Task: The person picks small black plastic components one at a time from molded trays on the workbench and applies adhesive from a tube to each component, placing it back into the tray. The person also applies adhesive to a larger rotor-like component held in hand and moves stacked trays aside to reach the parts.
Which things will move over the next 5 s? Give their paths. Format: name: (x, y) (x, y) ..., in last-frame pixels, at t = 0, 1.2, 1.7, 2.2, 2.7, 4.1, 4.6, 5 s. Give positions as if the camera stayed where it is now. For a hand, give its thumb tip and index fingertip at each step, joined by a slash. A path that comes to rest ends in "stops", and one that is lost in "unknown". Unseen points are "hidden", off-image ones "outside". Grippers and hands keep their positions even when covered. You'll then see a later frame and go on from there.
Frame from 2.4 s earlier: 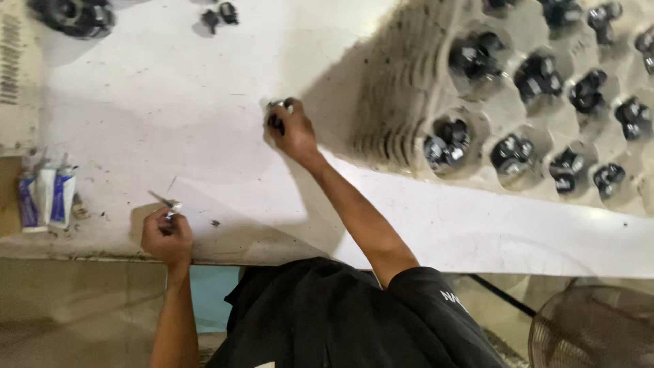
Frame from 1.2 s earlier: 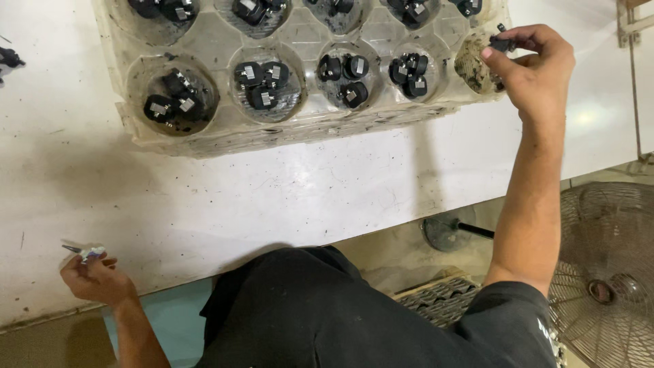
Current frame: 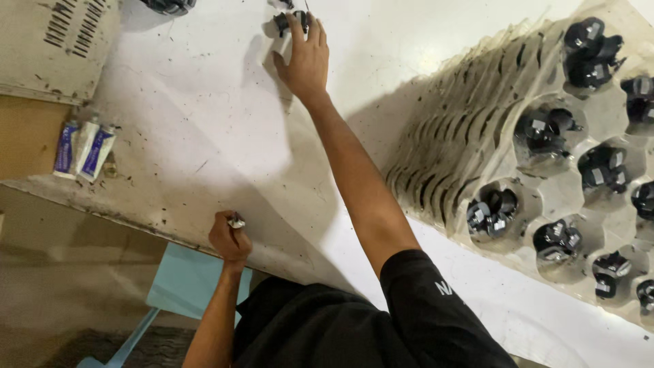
squeezed small adhesive tube: (236, 222) (215, 195) (201, 195) (214, 184) (230, 180) (144, 207) (90, 156) hidden
small black plastic component: (300, 21) (550, 253) hidden hidden hidden hidden hidden hidden
left hand: (236, 216)/(236, 210) (214, 186)/(210, 186) (196, 200)/(195, 191) (216, 182)/(214, 180) (234, 181)/(225, 174) (127, 193)/(127, 196) (81, 132)/(80, 155) (128, 197)/(113, 197)
right hand: (270, 46)/outside (567, 277)/(591, 264) unknown

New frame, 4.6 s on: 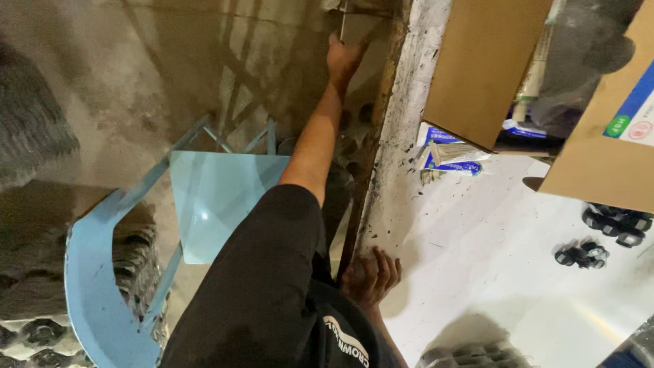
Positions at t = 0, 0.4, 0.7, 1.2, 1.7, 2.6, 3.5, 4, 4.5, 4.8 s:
blue and white adhesive tube: (456, 153) (456, 153) (456, 153) (453, 118) (425, 347) outside outside outside outside outside
left hand: (379, 27)/(335, 10) (321, 116)/(315, 96) (428, 171)/(446, 171) (433, 148)/(444, 132) (419, 349)/(433, 343) outside outside unknown
right hand: (352, 264)/(365, 255) (351, 256)/(363, 247) (346, 247)/(359, 236) (371, 273)/(385, 276) outside outside outside outside outside outside

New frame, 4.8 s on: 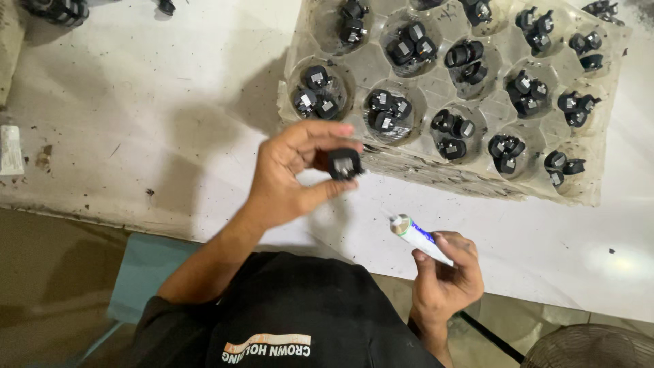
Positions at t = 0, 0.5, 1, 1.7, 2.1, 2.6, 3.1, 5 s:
blue and white adhesive tube: (419, 238) (419, 247) (418, 250) (420, 252) (419, 250) (431, 248) (427, 249) (422, 235)
small black plastic component: (344, 164) (348, 195) (353, 196) (350, 196) (348, 194) (355, 199) (362, 207) hidden
left hand: (350, 181)/(347, 131) (356, 208)/(359, 172) (358, 217)/(364, 177) (360, 219)/(363, 178) (360, 217)/(362, 175) (366, 221)/(369, 181) (364, 231)/(376, 195) unknown
right hand: (420, 247)/(439, 240) (430, 249)/(448, 266) (444, 267)/(443, 274) (451, 269)/(446, 276) (450, 269)/(443, 277) (459, 272)/(456, 280) (451, 270)/(451, 277) (427, 243)/(445, 253)

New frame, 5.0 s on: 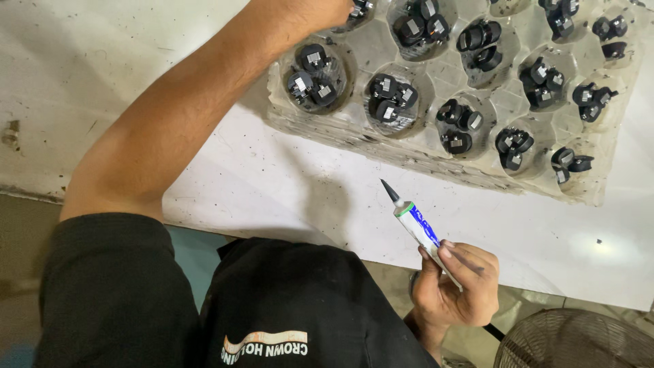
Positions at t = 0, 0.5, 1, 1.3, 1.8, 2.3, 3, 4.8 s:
blue and white adhesive tube: (422, 231) (464, 247) (433, 237) (419, 262) (416, 258) (415, 260) (426, 261) (529, 277)
small black plastic component: hidden outside (347, 175) (356, 204) (361, 202) (362, 204) (366, 208) hidden
right hand: (427, 239)/(445, 251) (461, 256)/(487, 263) (432, 257)/(453, 244) (427, 262)/(447, 285) (419, 257)/(441, 283) (431, 266)/(449, 287) (432, 271)/(451, 295) (532, 296)/(544, 288)

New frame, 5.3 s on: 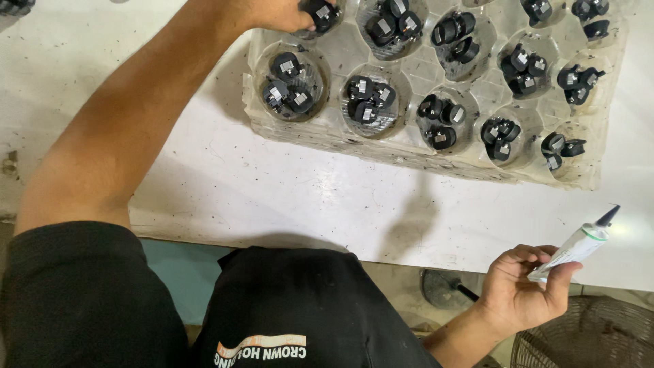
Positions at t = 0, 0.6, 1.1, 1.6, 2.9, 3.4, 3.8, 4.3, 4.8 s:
blue and white adhesive tube: (572, 251) (561, 197) hidden hidden hidden hidden hidden outside outside
clear molded plastic tray: (453, 43) (437, 49) (409, 71) (395, 83) (404, 168) (384, 199) (391, 184) stops
small black plastic component: hidden (254, 120) (254, 120) (254, 120) (254, 120) (254, 120) (255, 125) (272, 112) (253, 201)
right hand: (579, 267)/(567, 260) (552, 186)/(560, 176) (491, 141)/(497, 134) (484, 154)/(487, 148) (480, 222)/(473, 218) (546, 278)/(531, 270) unknown

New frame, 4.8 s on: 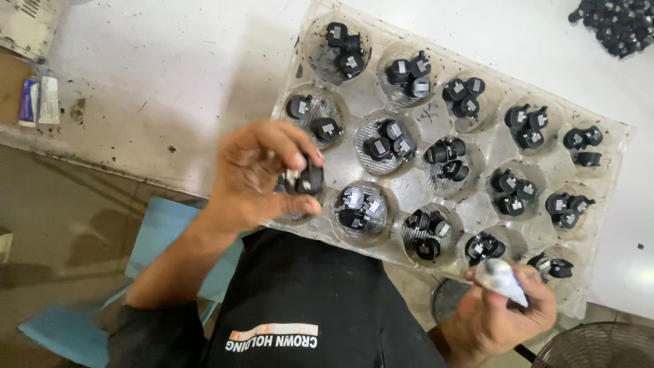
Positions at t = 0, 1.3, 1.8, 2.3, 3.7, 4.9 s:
blue and white adhesive tube: (503, 282) (398, 232) (405, 236) (405, 239) (404, 227) (423, 200)
small black plastic component: (306, 178) (361, 229) (366, 216) (363, 210) (363, 210) (316, 126)
left hand: (319, 210)/(297, 168) (343, 195)/(349, 171) (351, 195)/(358, 168) (348, 192)/(354, 164) (342, 192)/(362, 178) (330, 134)/(302, 120)
right hand: (500, 291)/(518, 277) (398, 251)/(421, 246) (403, 262)/(426, 249) (407, 255)/(424, 250) (401, 249)/(426, 241) (423, 204)/(446, 211)

